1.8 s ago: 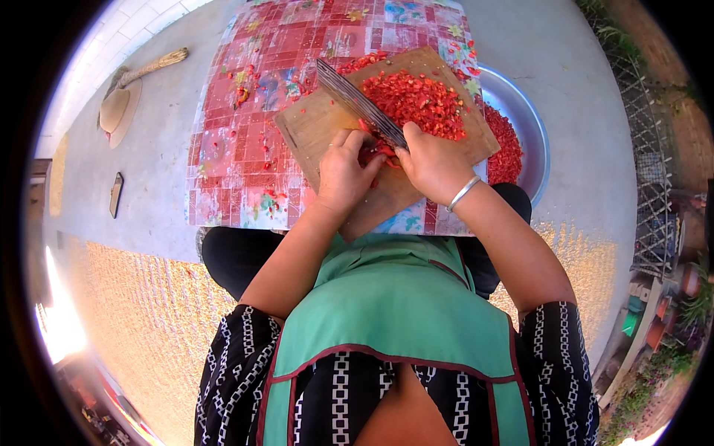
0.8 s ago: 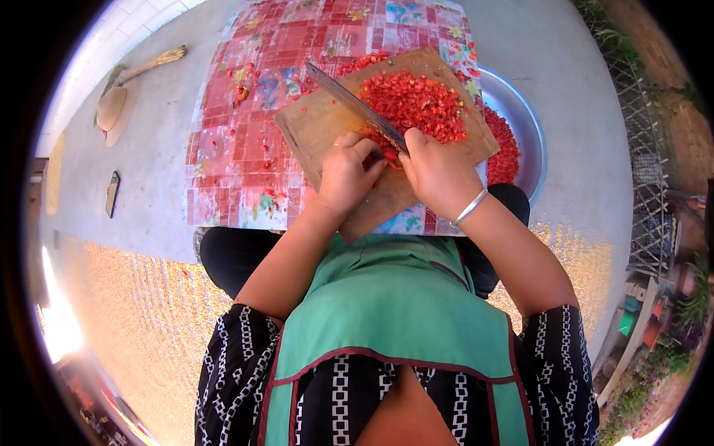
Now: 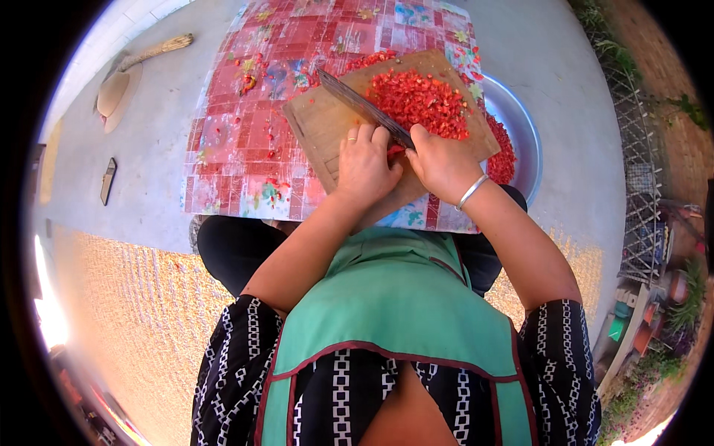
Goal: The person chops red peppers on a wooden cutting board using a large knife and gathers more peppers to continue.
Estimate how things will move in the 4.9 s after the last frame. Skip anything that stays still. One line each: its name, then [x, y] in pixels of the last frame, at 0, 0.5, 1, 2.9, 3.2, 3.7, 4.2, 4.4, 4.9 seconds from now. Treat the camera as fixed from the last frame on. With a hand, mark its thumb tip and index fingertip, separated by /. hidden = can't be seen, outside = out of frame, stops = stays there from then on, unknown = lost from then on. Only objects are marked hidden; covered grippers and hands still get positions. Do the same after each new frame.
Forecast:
large cleaver with striped blade and black handle: [364, 107] [368, 107] [364, 105] [344, 95] [354, 103] [341, 92] [348, 116] [333, 95] [343, 117]
small bunch of red pepper pieces: [392, 153] [387, 144] [384, 145] [379, 147] [379, 150] [376, 148] [363, 159] [370, 156] [356, 158]
left hand: [395, 159]/[384, 142] [390, 161]/[386, 151] [383, 160]/[383, 150] [372, 158]/[374, 146] [373, 159]/[374, 147] [368, 160]/[368, 149] [361, 162]/[359, 150] [362, 163]/[360, 151] [351, 163]/[348, 150]
right hand: [409, 153]/[422, 145] [420, 146]/[427, 140] [414, 143]/[423, 134] [387, 137]/[400, 126] [392, 154]/[406, 145] [381, 135]/[397, 126] [383, 152]/[400, 144] [371, 136]/[387, 126] [379, 158]/[394, 147]

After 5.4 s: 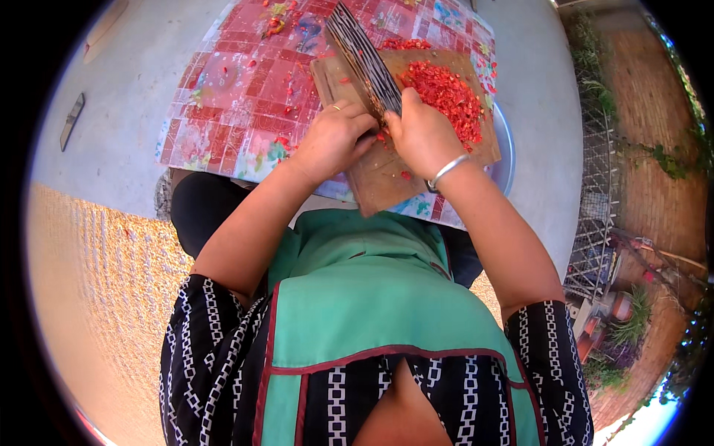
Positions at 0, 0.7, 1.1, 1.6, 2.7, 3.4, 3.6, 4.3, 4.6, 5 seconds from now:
large cleaver with striped blade and black handle: [364, 62] [353, 66] [359, 79] [348, 64] [446, 141] [454, 98] [438, 98] [437, 103] [470, 95] [534, 135]
small bunch of red pepper pieces: [379, 136] [374, 133] [359, 131] [352, 124] hidden hidden hidden hidden hidden hidden
left hand: [367, 141]/[368, 129] [357, 132]/[359, 121] [345, 128]/[346, 116] [341, 126]/[343, 114] [321, 125]/[321, 114] [327, 142]/[327, 132] [313, 148]/[310, 137] [348, 160]/[333, 131] [465, 151]/[459, 143] [493, 169]/[493, 158]
right hand: [390, 122]/[410, 114] [387, 122]/[406, 111] [385, 124]/[404, 114] [370, 121]/[392, 115] [468, 183]/[465, 184] [466, 167]/[462, 138] [454, 162]/[450, 135] [461, 172]/[475, 158] [466, 189]/[481, 174] [525, 145]/[541, 113]

